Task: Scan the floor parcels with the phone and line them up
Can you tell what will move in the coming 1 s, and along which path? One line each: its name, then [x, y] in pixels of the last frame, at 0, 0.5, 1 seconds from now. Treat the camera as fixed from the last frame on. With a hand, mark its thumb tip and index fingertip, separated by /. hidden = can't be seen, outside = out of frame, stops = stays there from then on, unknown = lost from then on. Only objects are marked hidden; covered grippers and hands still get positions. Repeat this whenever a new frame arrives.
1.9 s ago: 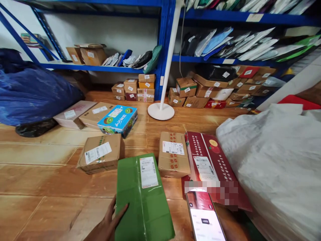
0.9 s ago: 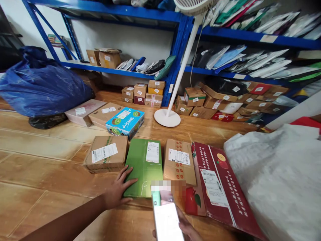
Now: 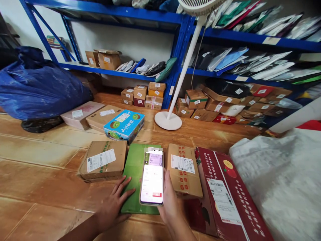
right hand: [167, 169]/[156, 163] [167, 168]/[156, 163] [159, 181]/[157, 166]

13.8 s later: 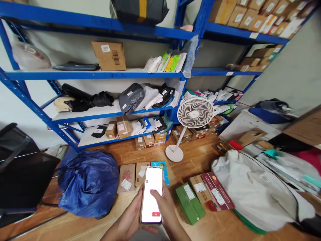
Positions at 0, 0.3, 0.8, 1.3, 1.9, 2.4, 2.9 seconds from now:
smartphone: [152, 195] [150, 195] [145, 195] [141, 194] [139, 193] [139, 194] [140, 196]
left hand: [143, 189]/[153, 186] [140, 190]/[153, 187] [136, 200]/[136, 181] [131, 204]/[135, 180] [129, 204]/[134, 180] [128, 201]/[132, 179] [126, 217]/[136, 179]
right hand: [151, 190]/[154, 178] [155, 197]/[153, 176] [149, 195]/[147, 176] [138, 188]/[143, 178] [138, 187]/[141, 176] [144, 199]/[140, 179] [146, 207]/[141, 181]

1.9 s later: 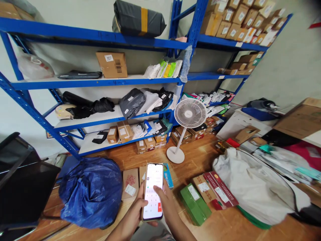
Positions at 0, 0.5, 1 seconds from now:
left hand: [146, 201]/[145, 180] [146, 198]/[143, 179] [146, 212]/[148, 179]
right hand: [153, 184]/[153, 175] [160, 195]/[153, 177] [163, 202]/[155, 179]

